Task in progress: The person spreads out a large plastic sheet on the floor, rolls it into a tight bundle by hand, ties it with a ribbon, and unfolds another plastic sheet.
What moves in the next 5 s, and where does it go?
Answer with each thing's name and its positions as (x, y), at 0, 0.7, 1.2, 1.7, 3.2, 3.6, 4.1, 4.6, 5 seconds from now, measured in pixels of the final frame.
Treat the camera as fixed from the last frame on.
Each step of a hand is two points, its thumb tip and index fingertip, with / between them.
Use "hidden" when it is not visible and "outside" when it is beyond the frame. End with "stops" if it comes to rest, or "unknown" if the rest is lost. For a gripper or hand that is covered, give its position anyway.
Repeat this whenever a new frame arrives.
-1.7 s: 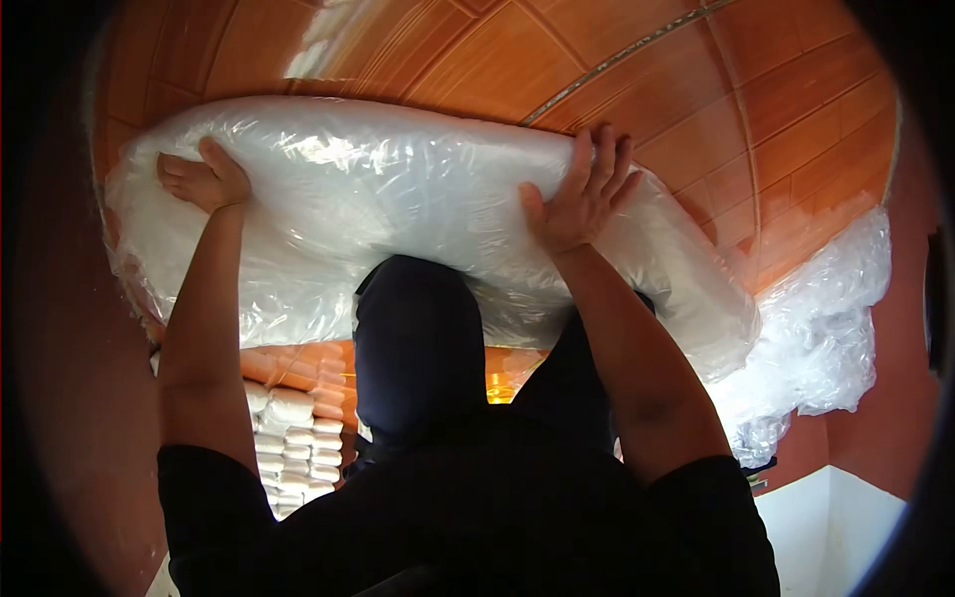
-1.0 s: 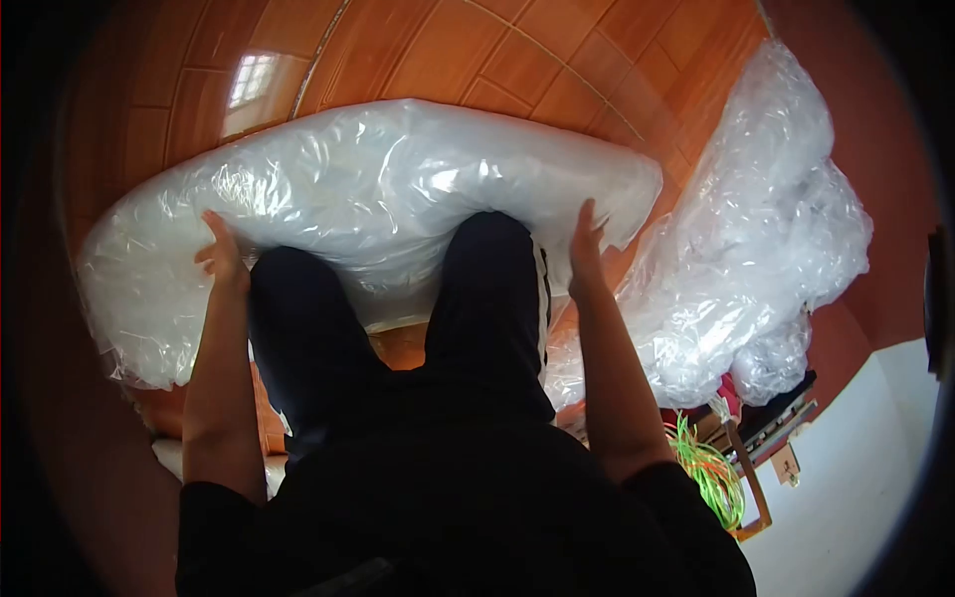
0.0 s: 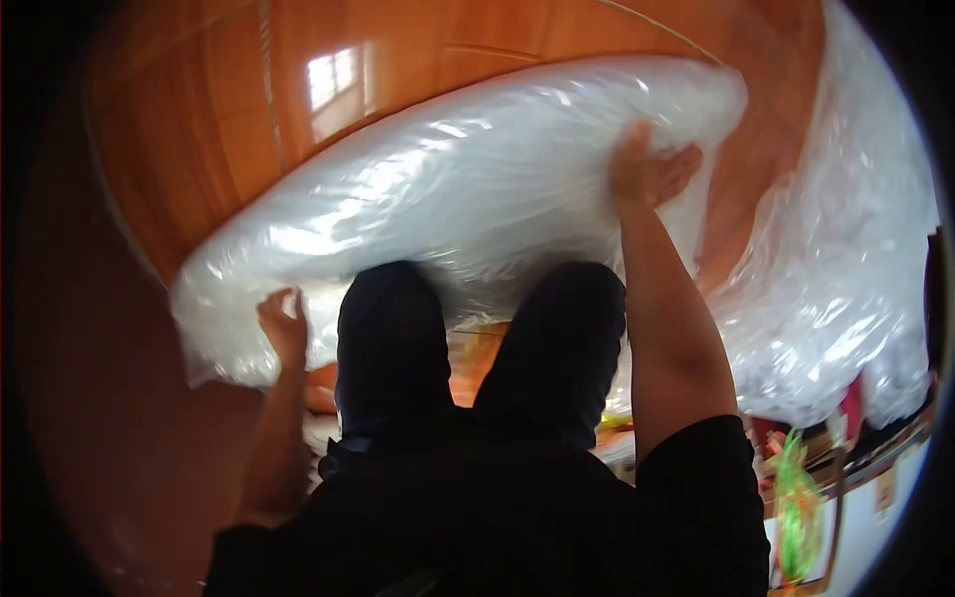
rolled translucent plastic sheet bundle: (463, 201) (506, 202) (477, 226) (481, 236) (450, 210) (376, 170) (264, 207) (250, 190) (212, 201)
left hand: (307, 290)/(298, 288) (489, 271)/(547, 242) (427, 193)/(419, 183) (438, 272)/(465, 226) (452, 263)/(476, 226) (428, 290)/(447, 231) (228, 182)/(210, 175) (232, 195)/(226, 176) (130, 163)/(104, 181)
right hand: (631, 123)/(691, 143) (602, 219)/(652, 193) (592, 205)/(634, 170) (597, 186)/(611, 148) (663, 307)/(635, 268) (631, 308)/(622, 265) (239, 195)/(221, 126) (239, 213)/(191, 213) (235, 205)/(196, 202)

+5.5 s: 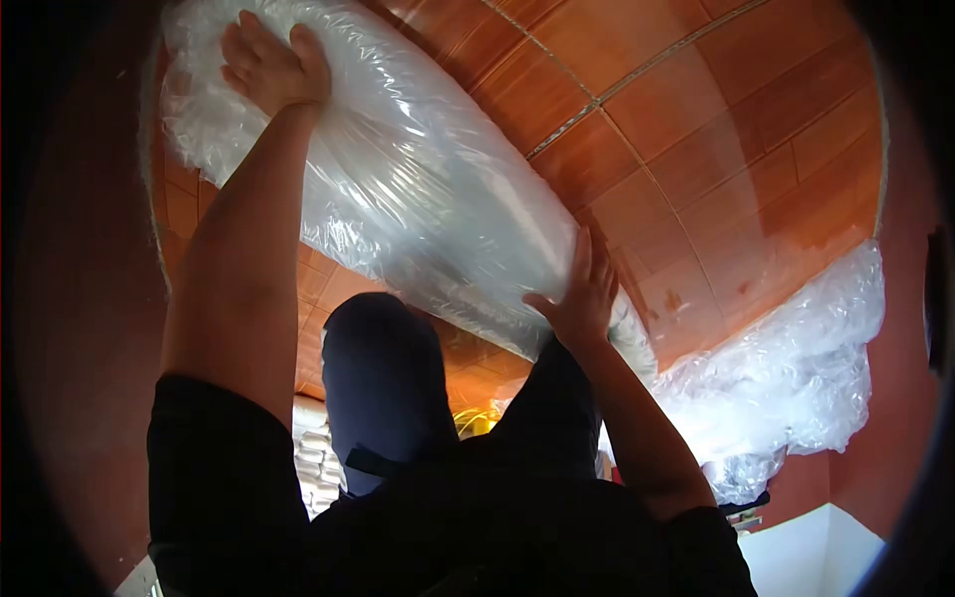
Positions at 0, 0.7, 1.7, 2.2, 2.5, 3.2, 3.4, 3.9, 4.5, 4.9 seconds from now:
rolled translucent plastic sheet bundle: (440, 201) (548, 248) (605, 315) (619, 339) (614, 348) (594, 339) (580, 344) (540, 322) (566, 306) (499, 185)
left hand: (307, 25)/(246, 14) (345, 102)/(319, 75) (516, 249)/(491, 210) (583, 335)/(602, 349) (585, 339)/(603, 350) (608, 350)/(598, 309) (566, 361)/(592, 331) (507, 340)/(534, 327) (549, 323)/(582, 326) (488, 324)/(489, 308)
right hand: (531, 299)/(585, 226) (572, 256)/(598, 214) (676, 348)/(666, 356) (673, 343)/(672, 355) (626, 373)/(638, 371) (613, 347)/(632, 348) (614, 342)/(633, 344) (577, 339)/(593, 333) (564, 380)/(597, 366) (590, 377)/(609, 352)

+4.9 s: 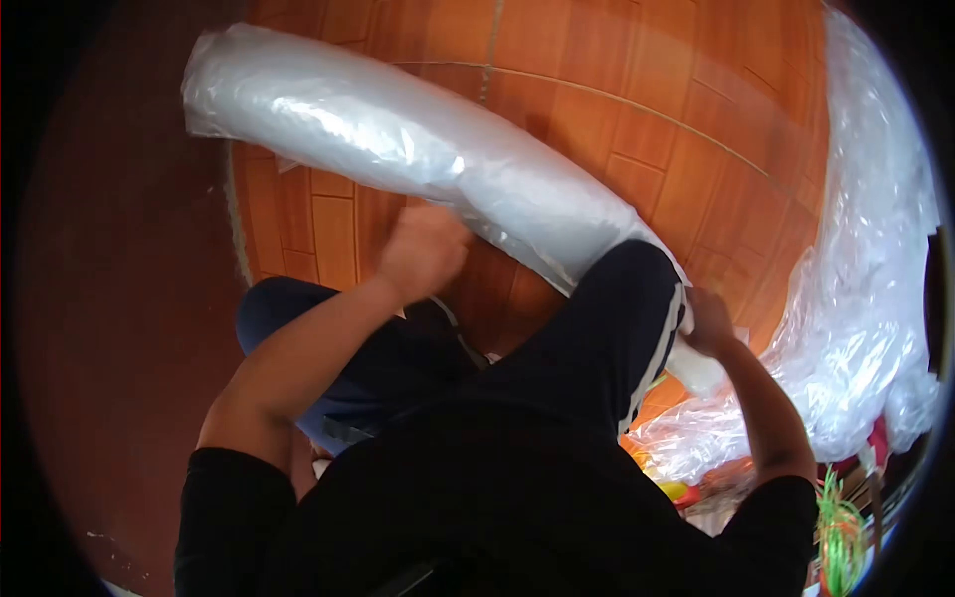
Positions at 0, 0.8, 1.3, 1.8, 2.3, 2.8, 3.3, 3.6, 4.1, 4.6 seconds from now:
rolled translucent plastic sheet bundle: (477, 172) (457, 55) (454, 50) (466, 40) (498, 56) (520, 51) (521, 42) (499, 52) (528, 101) (531, 107)
left hand: (472, 244)/(472, 234) (470, 75)/(484, 55) (412, 14)/(413, 9) (410, 19)/outside outside outside outside outside outside outside
right hand: (676, 320)/(681, 281) (430, 93)/(417, 39) (438, 92)/(420, 44) (450, 70)/(419, 45) (438, 78)/(414, 55) (603, 144)/(611, 146) (607, 99)/(603, 118) (609, 102)/(605, 120) (570, 111)/(596, 90) (558, 122)/(597, 99)

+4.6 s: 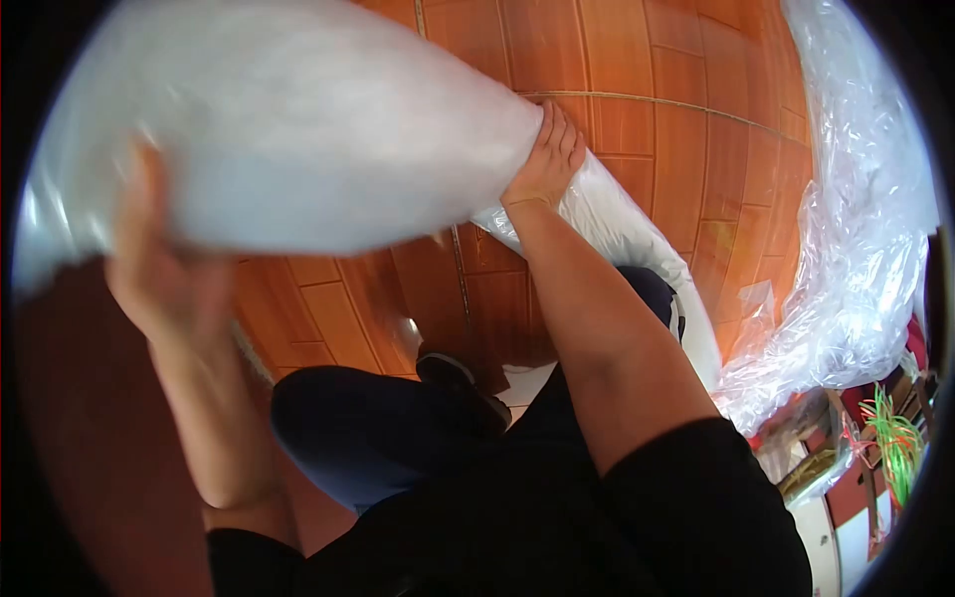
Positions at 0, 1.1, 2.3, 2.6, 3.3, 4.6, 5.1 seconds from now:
rolled translucent plastic sheet bundle: (485, 157) (657, 303) (698, 312) (670, 289) (648, 268) (664, 254) (664, 254)
left hand: (149, 152)/(172, 111) (662, 352)/(656, 339) (683, 326)/(662, 289) (665, 296)/(691, 258) (693, 231)/(669, 236) (685, 332)/(674, 320) (698, 352)/(686, 341)
right hand: (519, 143)/(554, 103) (707, 349)/(712, 358) (733, 293)/(764, 282) (711, 398)/(703, 400) (684, 331)/(679, 330) (681, 335)/(675, 330) (675, 355)/(661, 352)

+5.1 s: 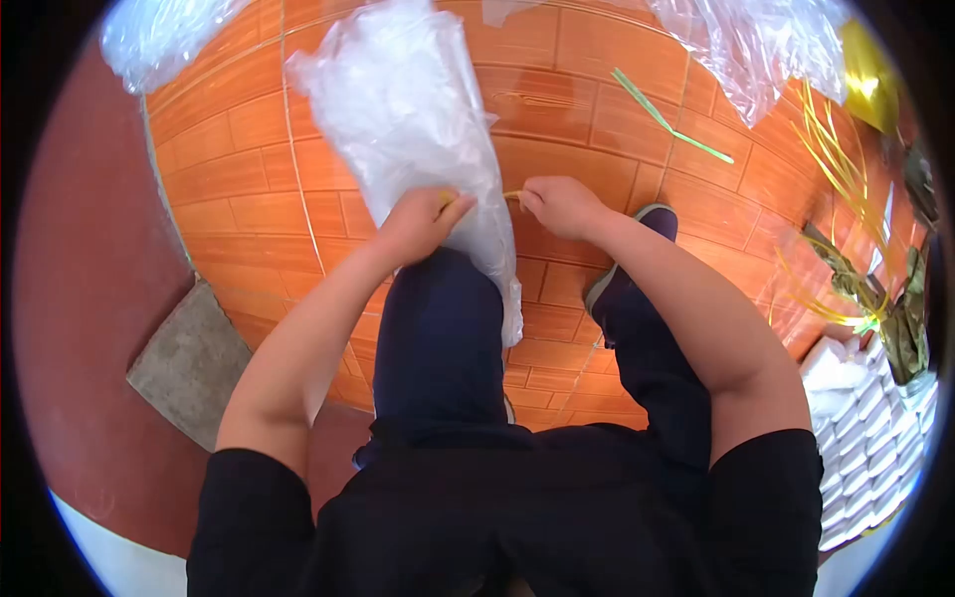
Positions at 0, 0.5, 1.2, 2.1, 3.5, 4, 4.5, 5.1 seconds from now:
yellow ribbon: (507, 196) (433, 227) (430, 235) (500, 217) (519, 205) (515, 215) (508, 223) (481, 212)
left hand: (476, 207)/(458, 225) (509, 215)/(503, 212) (510, 241)/(511, 237) (499, 193)/(497, 220) (493, 209)/(488, 209) (496, 200)/(499, 195) (495, 202)/(500, 198) (456, 152)/(437, 89)
right hand: (526, 196)/(529, 205) (527, 230)/(526, 241) (511, 216)/(511, 236) (512, 223)/(526, 229) (534, 207)/(534, 229) (519, 218)/(517, 211) (510, 194)/(510, 199) (531, 206)/(544, 202)

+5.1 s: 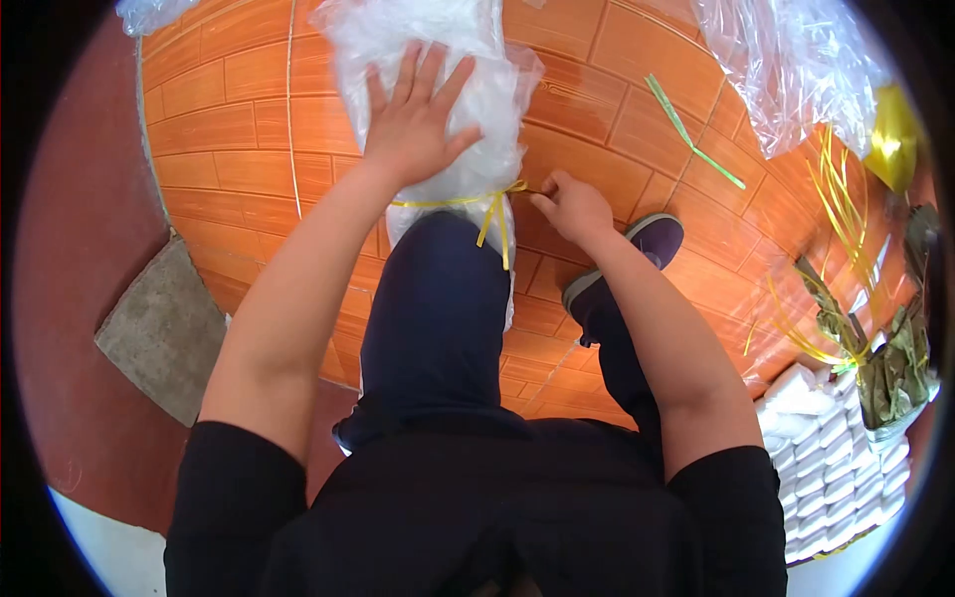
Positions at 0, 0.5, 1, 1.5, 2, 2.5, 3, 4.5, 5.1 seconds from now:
rolled translucent plastic sheet bundle: (445, 157) (446, 183) (385, 163) (453, 509) hidden hidden hidden hidden hidden
yellow ribbon: (485, 197) (462, 193) (402, 172) (410, 434) hidden hidden hidden hidden hidden
left hand: (475, 132)/(467, 61) (367, 160)/(373, 141) (398, 217)/(432, 218) (387, 591)/(357, 500) outside (270, 585)/(275, 566) outside unknown
right hand: (539, 198)/(552, 196) (520, 151)/(492, 168) (461, 173)/(509, 139) (506, 549)/(533, 465) (764, 588)/(758, 573) unknown

